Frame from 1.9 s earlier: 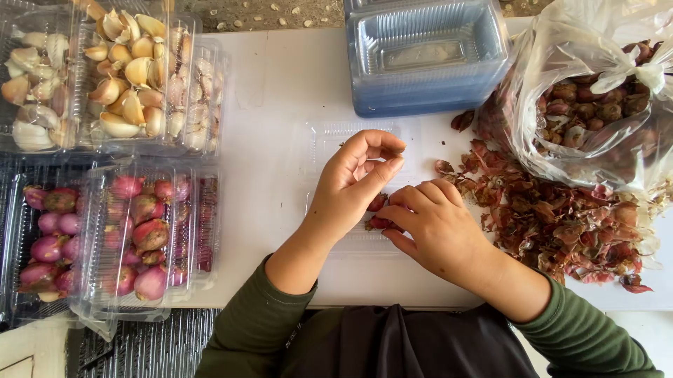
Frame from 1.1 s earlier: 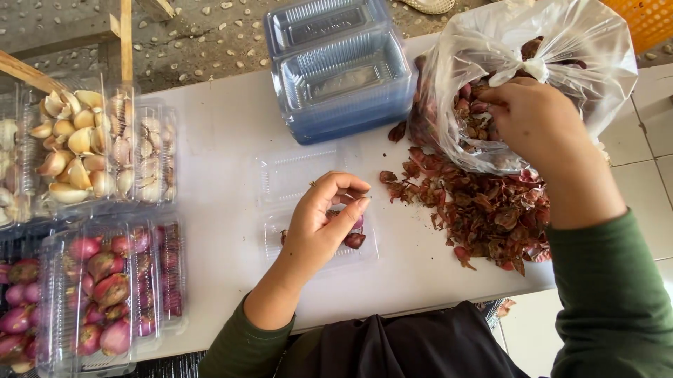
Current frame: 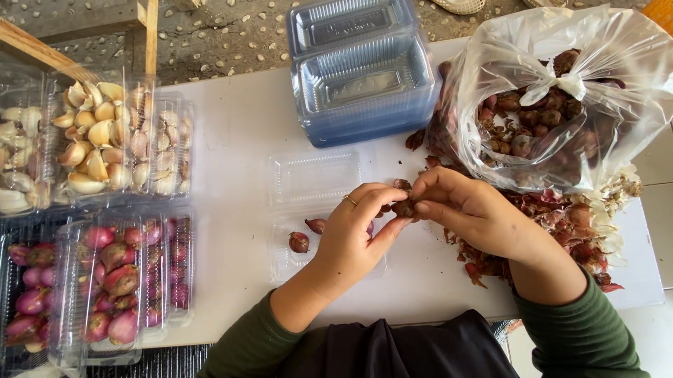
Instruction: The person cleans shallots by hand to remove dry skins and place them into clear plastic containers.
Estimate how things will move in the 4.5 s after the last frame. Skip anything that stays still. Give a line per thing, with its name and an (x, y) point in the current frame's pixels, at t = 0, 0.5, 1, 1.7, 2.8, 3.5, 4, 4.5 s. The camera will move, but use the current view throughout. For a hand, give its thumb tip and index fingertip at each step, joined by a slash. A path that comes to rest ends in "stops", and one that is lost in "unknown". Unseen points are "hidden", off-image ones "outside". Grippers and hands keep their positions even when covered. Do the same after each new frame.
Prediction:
left hand: (408, 217)/(407, 192) (401, 214)/(402, 195) (406, 214)/(400, 203) (396, 216)/(391, 189) (402, 214)/(400, 195) (402, 219)/(397, 194) (398, 212)/(388, 197) (411, 223)/(404, 191)
right hand: (422, 208)/(412, 200) (410, 219)/(410, 198) (414, 210)/(407, 200) (403, 219)/(403, 205) (417, 200)/(416, 202) (413, 208)/(417, 202) (427, 195)/(430, 192) (415, 200)/(416, 198)

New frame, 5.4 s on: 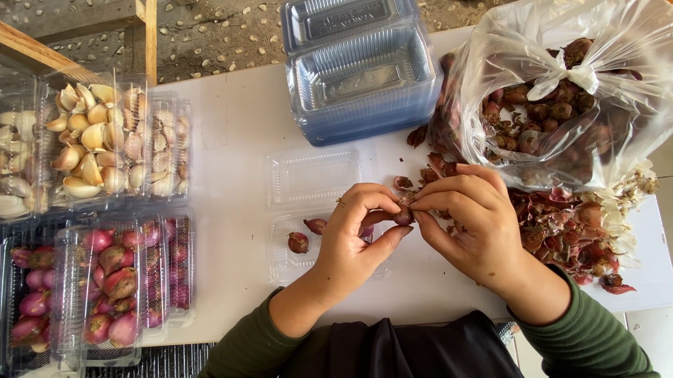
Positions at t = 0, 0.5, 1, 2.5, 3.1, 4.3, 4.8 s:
left hand: (406, 225)/(395, 208) (405, 223)/(396, 197) (408, 223)/(398, 197) (405, 221)/(403, 196) (405, 223)/(399, 197) (406, 223)/(400, 203) (402, 226)/(398, 207)
right hand: (416, 209)/(418, 207) (420, 201)/(421, 199) (412, 216)/(412, 205) (410, 209)/(415, 208) (428, 209)/(418, 192) (416, 205)/(418, 205) (434, 198)/(429, 191)

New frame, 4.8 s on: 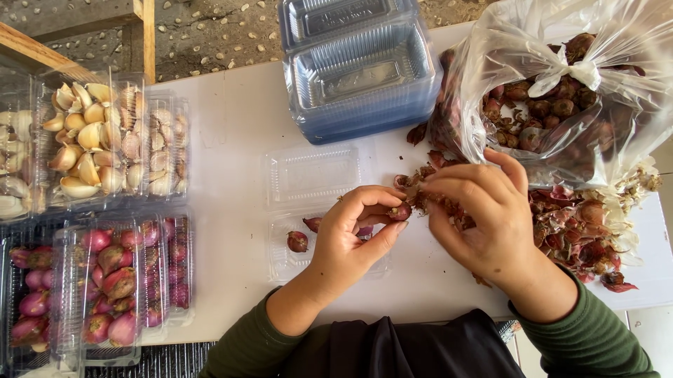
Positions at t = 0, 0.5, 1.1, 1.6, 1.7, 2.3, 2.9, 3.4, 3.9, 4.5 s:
small reddish shallot: (400, 212) (401, 212) (399, 213) (404, 213) (405, 214) (406, 215) (403, 217) (360, 236) hidden hidden
left hand: (401, 226)/(397, 207) (401, 225)/(404, 202) (395, 227)/(398, 206) (402, 228)/(400, 205) (404, 229)/(400, 205) (407, 229)/(405, 208) (399, 229)/(396, 209) (310, 203)/(310, 190) (294, 189)/(294, 179) (341, 205)/(346, 198)
right hand: (433, 197)/(429, 190) (419, 202)/(423, 207) (451, 189)/(447, 186) (428, 220)/(421, 208) (425, 222)/(420, 208) (426, 201)/(427, 207) (427, 203)/(425, 192) (358, 247)/(356, 228) (312, 251)/(314, 239) (552, 102)/(542, 92)

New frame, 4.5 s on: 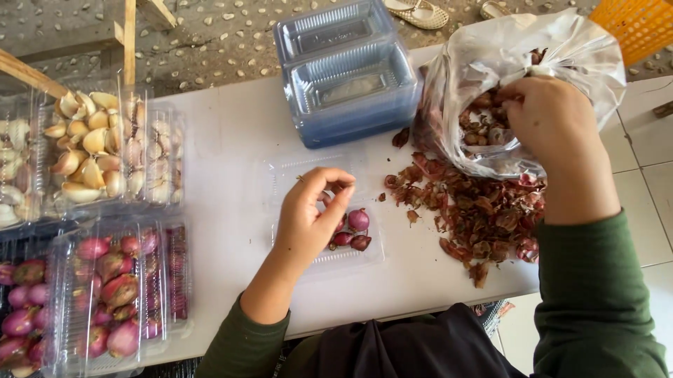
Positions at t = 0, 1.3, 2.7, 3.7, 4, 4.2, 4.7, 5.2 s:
round bright purple shallot: hidden (415, 189) (397, 179) (398, 185) (400, 185) (400, 187) (333, 196) (308, 246)
left hand: (348, 191)/(353, 184) (412, 198)/(402, 176) (404, 198)/(389, 173) (407, 203)/(390, 176) (401, 209)/(394, 178) (397, 212)/(394, 183) (335, 216)/(331, 193) (319, 256)/(311, 235)
right hand: (513, 101)/(504, 95) (426, 203)/(408, 169) (418, 177)/(416, 173) (406, 197)/(405, 176) (422, 183)/(419, 164) (427, 172)/(425, 150) (431, 178)/(408, 157) (343, 262)/(330, 213)

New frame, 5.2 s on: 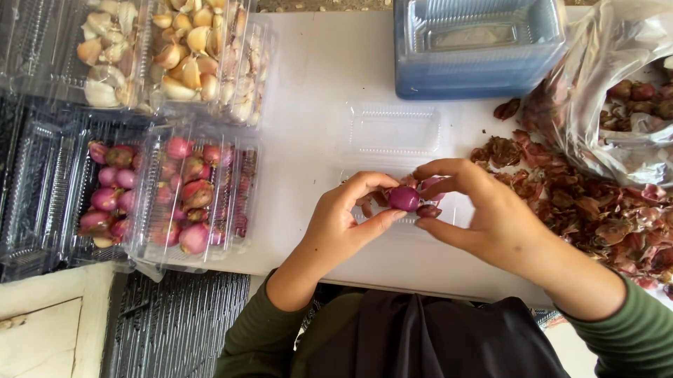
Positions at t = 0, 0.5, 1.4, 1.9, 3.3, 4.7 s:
round bright purple shallot: (404, 198) (380, 209) (354, 207) hidden (363, 200) (363, 200)
left hand: (400, 213)/(397, 189) (350, 198)/(359, 183) (347, 191)/(349, 179) (391, 194)/(389, 181) (578, 182)/(564, 159) (405, 192)/(402, 188)
right hand: (422, 226)/(423, 171) (376, 224)/(370, 197) (365, 212)/(363, 202) (636, 96)/(629, 82) (596, 179)/(593, 158) (503, 157)/(492, 142)

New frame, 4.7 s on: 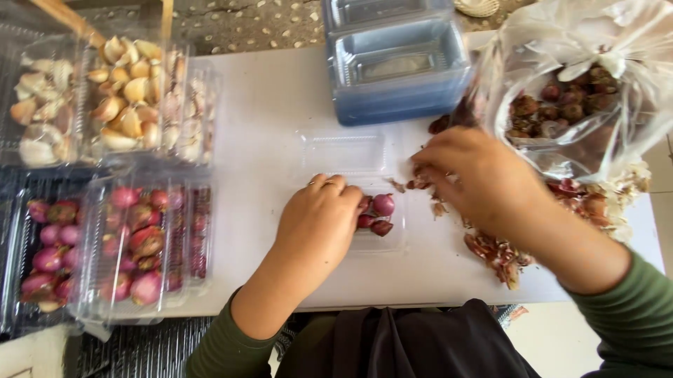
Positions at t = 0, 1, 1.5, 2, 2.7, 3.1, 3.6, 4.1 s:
small brown shallot with pale bulb: hidden hidden hidden (469, 169) (446, 178) (449, 176) (440, 168) (456, 169)
left hand: (354, 213)/(351, 210) (486, 150)/(493, 153) (480, 154)/(495, 154) (469, 188)/(470, 165) (453, 185)/(451, 169) (455, 187)/(451, 167) (439, 178)/(439, 157) (435, 175)/(451, 172)
right hand: (431, 171)/(421, 159) (589, 94)/(576, 95) (535, 111)/(529, 105) (481, 179)/(470, 163) (459, 184)/(457, 173) (463, 176)/(459, 163) (481, 166)/(478, 163) (481, 162)/(465, 158)

